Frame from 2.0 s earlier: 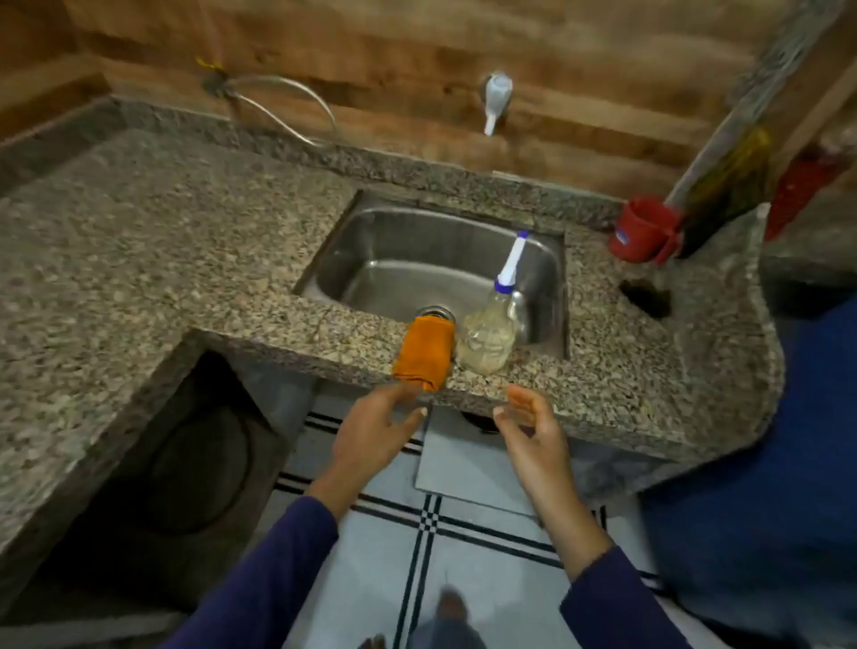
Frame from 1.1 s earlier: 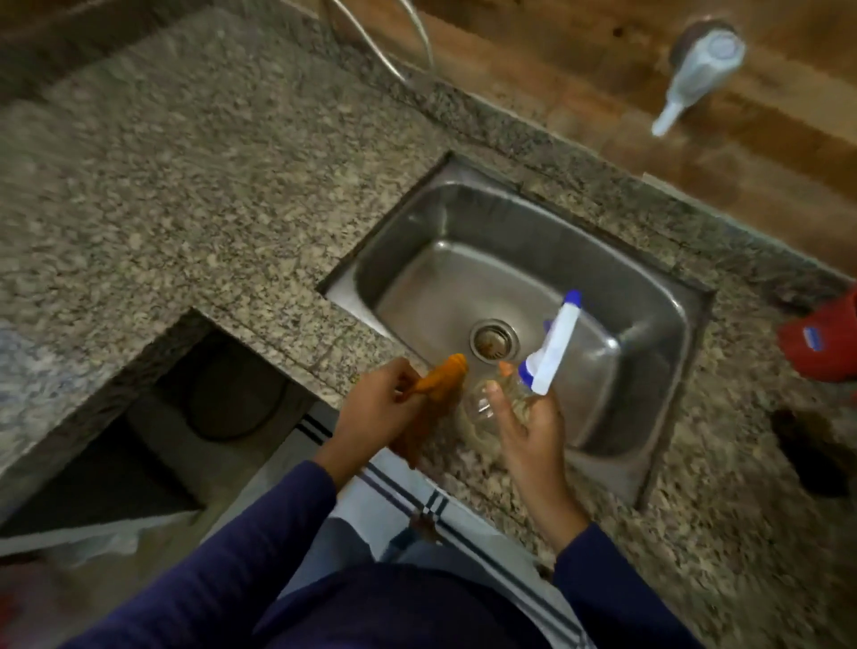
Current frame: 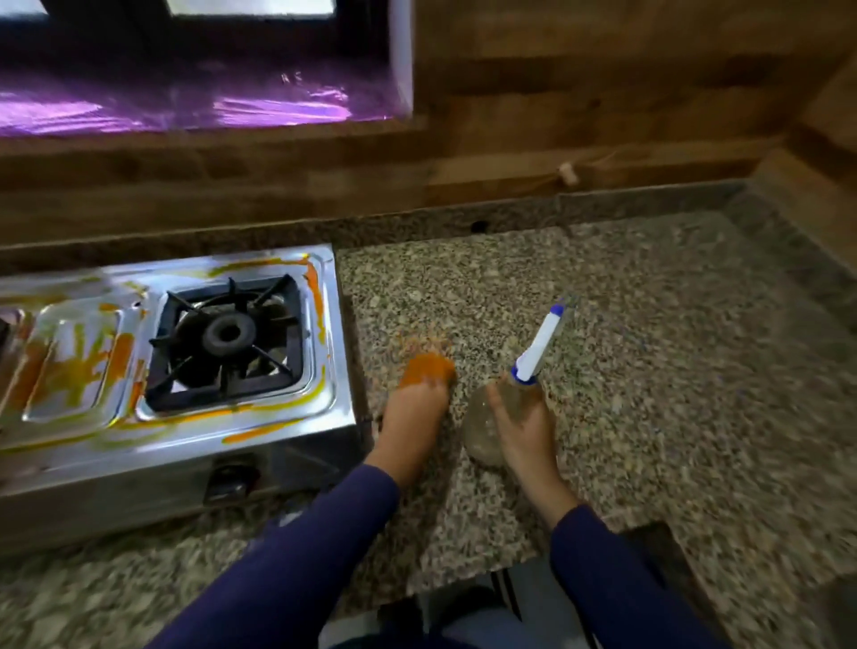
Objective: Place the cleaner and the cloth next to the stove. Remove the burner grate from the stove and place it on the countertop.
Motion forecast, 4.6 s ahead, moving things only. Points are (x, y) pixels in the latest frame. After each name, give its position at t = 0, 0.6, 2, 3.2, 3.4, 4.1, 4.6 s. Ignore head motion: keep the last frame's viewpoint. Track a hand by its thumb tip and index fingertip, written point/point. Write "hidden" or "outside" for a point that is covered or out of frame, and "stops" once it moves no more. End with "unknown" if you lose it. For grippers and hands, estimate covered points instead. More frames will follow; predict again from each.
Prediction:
orange cloth: (427, 373) (422, 404) stops
clear spray bottle with white and blue nozzle: (503, 408) (506, 414) (521, 417) stops
black square burner grate: (226, 341) (226, 341) (218, 338) outside outside outside outside
left hand: (431, 401)/(438, 383) (429, 460)/(435, 414) (42, 521)/(49, 468) outside outside outside outside
right hand: (487, 388)/(500, 378) (487, 409)/(494, 384) (272, 350)/(275, 347) (79, 363)/(63, 358) (43, 369)/(25, 363) outside outside

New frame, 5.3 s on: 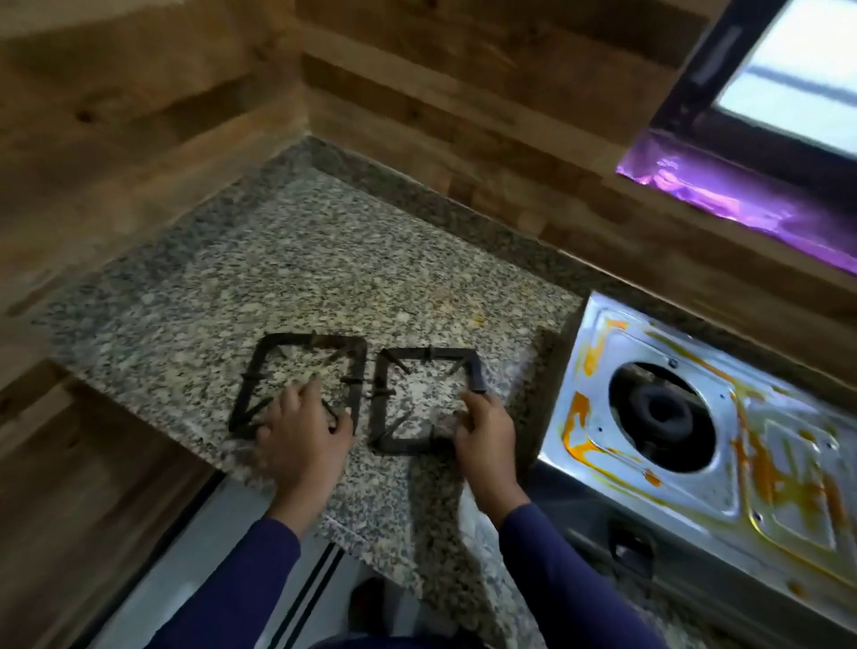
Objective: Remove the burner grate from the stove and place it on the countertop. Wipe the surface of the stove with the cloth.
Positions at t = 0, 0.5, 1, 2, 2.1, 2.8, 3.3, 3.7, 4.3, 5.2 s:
black square burner grate: (427, 400) (447, 396) stops
black square burner grate: (300, 387) (351, 406) stops
left hand: (343, 412)/(317, 386) (784, 544)/(796, 506) outside outside outside outside outside outside outside outside
right hand: (463, 423)/(460, 395) (805, 523)/(818, 503) outside outside outside outside outside outside outside outside

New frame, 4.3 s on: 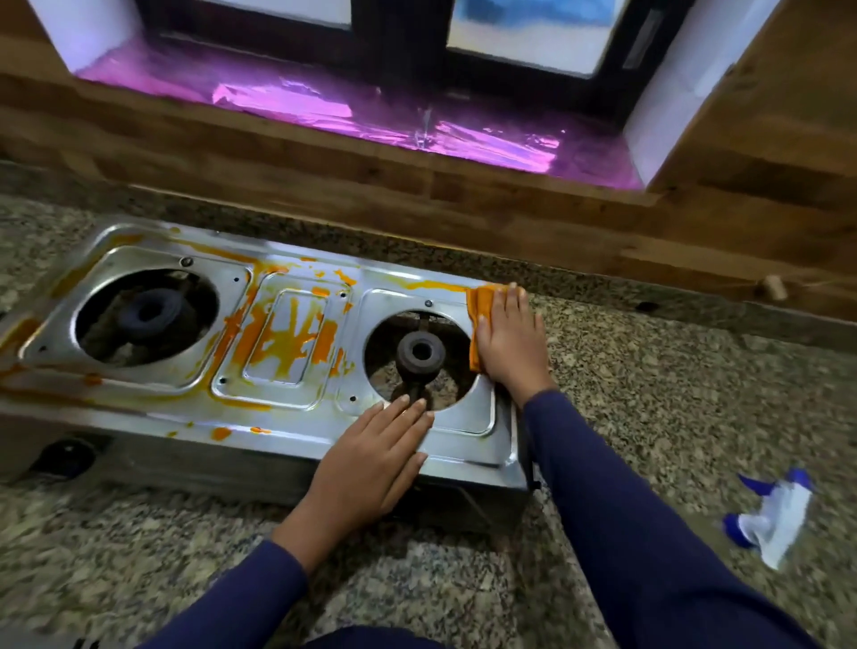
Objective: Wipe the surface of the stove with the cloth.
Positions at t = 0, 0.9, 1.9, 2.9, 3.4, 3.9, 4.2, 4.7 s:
orange cloth: (482, 321) (470, 303) (446, 289) (286, 364) (272, 256) (223, 358) (218, 386) (134, 357)
left hand: (421, 453)/(426, 414) (419, 452)/(427, 412) (418, 455)/(425, 417) (271, 506)/(264, 447) (175, 476)/(149, 420) (163, 481)/(145, 419) (151, 483)/(139, 421) (45, 470)/(21, 414)
right hand: (485, 317)/(503, 291) (468, 295)/(492, 272) (439, 289)/(460, 258) (292, 389)/(284, 344) (272, 270)/(288, 238) (247, 369)/(215, 341) (213, 415)/(221, 365) (99, 375)/(156, 328)

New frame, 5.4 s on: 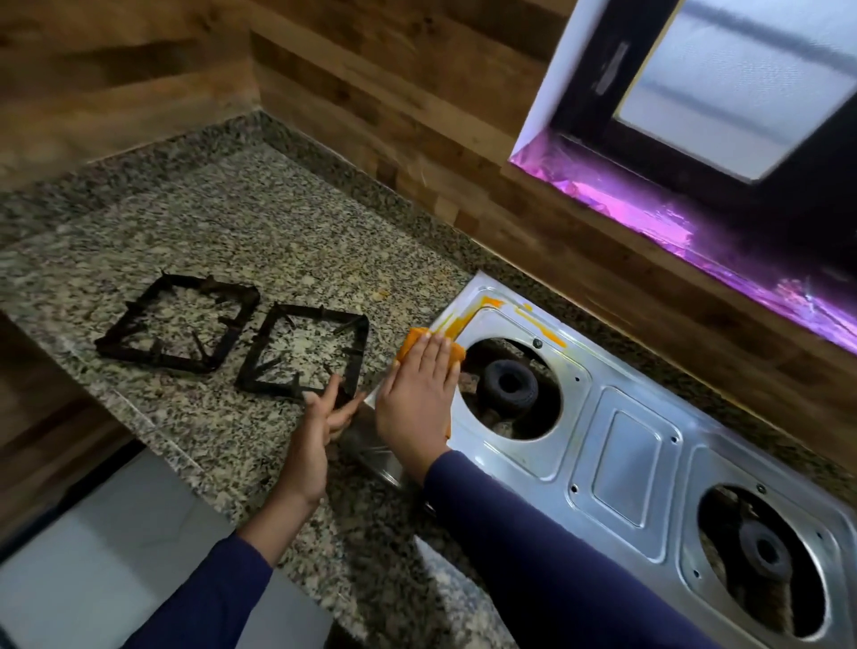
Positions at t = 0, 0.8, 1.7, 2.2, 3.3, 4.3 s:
orange cloth: (426, 352) (339, 405) (345, 401) (460, 278) (600, 332) (601, 348)
left hand: (314, 389)/(340, 367) (250, 286)/(322, 292) (324, 296)/(375, 315) (428, 352)/(422, 323) (444, 362)/(429, 331) (444, 357)/(431, 327)
right hand: (398, 360)/(430, 331) (357, 380)/(344, 380) (346, 409)/(349, 367) (463, 285)/(472, 260) (587, 338)/(628, 326) (592, 356)/(632, 343)

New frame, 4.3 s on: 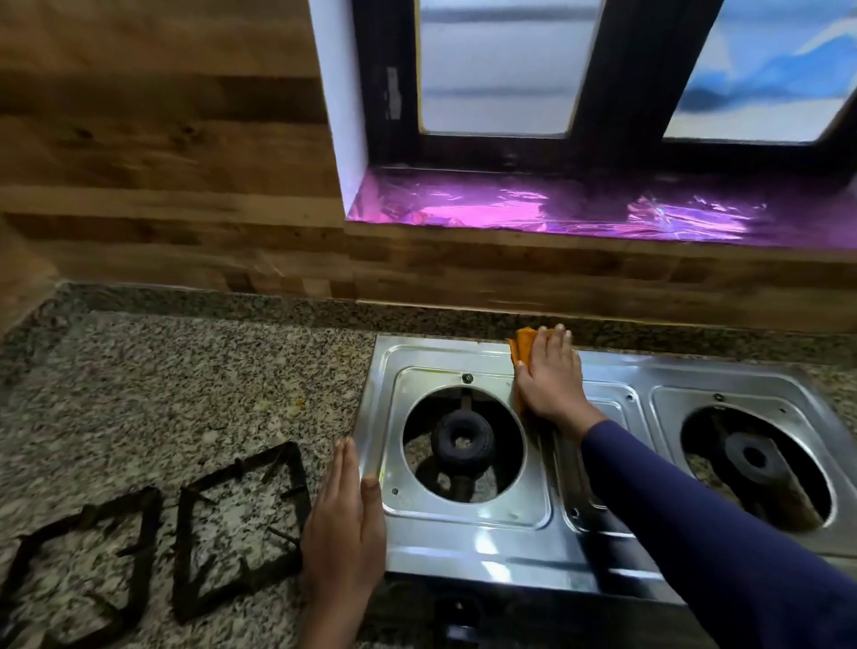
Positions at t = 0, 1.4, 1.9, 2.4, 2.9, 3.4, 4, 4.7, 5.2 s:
orange cloth: (525, 347) (339, 508) (357, 513) (325, 620) (365, 423) (309, 559) (356, 486) (528, 437) (531, 513)
left hand: (376, 475)/(354, 433) (224, 507)/(300, 455) (209, 544)/(302, 468) (147, 558)/(253, 483) (144, 574)/(254, 491) (225, 481)/(306, 441) (267, 466)/(339, 432) (433, 490)/(399, 448) (430, 491)/(400, 445)
right hand: (521, 359)/(548, 327) (337, 536)/(333, 474) (338, 546)/(354, 471) (312, 576)/(295, 569) (355, 469)/(363, 418) (345, 595)/(309, 561) (365, 517)/(354, 468) (533, 470)/(530, 425) (548, 544)/(525, 491)

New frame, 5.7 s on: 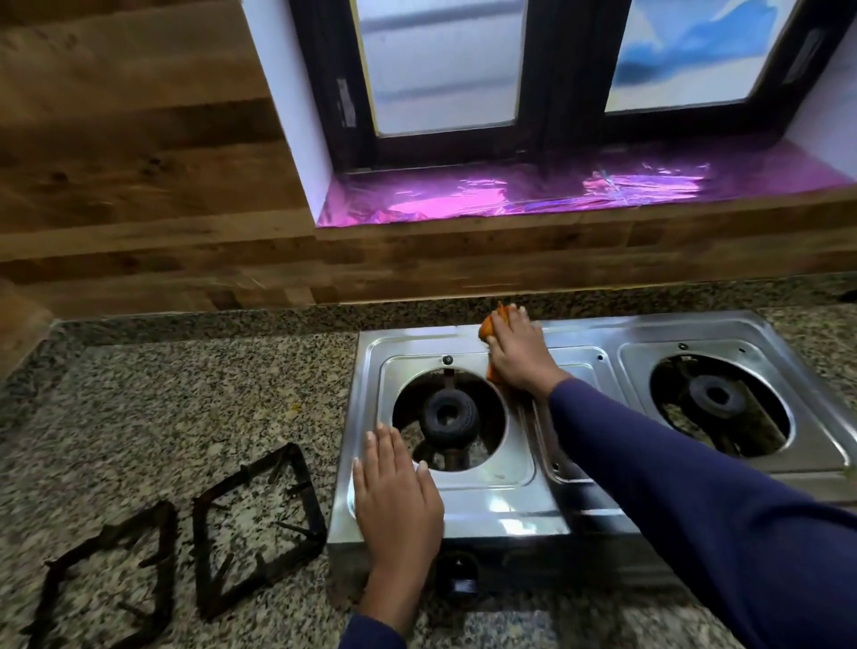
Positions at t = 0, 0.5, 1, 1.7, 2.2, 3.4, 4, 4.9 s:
orange cloth: (494, 331) (355, 352) (534, 418) (445, 492) (838, 454) (542, 351) (537, 376) (567, 494)
left hand: (419, 464)/(391, 436) (419, 472)/(394, 441) (414, 455)/(395, 429) (421, 417)/(427, 415) (669, 457)/(644, 428) (680, 448)/(653, 418) (596, 432)/(575, 410) (543, 428)/(526, 426)
right hand: (490, 333)/(496, 308) (371, 375)/(357, 339) (541, 433)/(530, 397) (469, 529)/(444, 493) (831, 470)/(831, 432) (549, 359)/(528, 333) (553, 389)/(525, 367) (607, 543)/(566, 493)

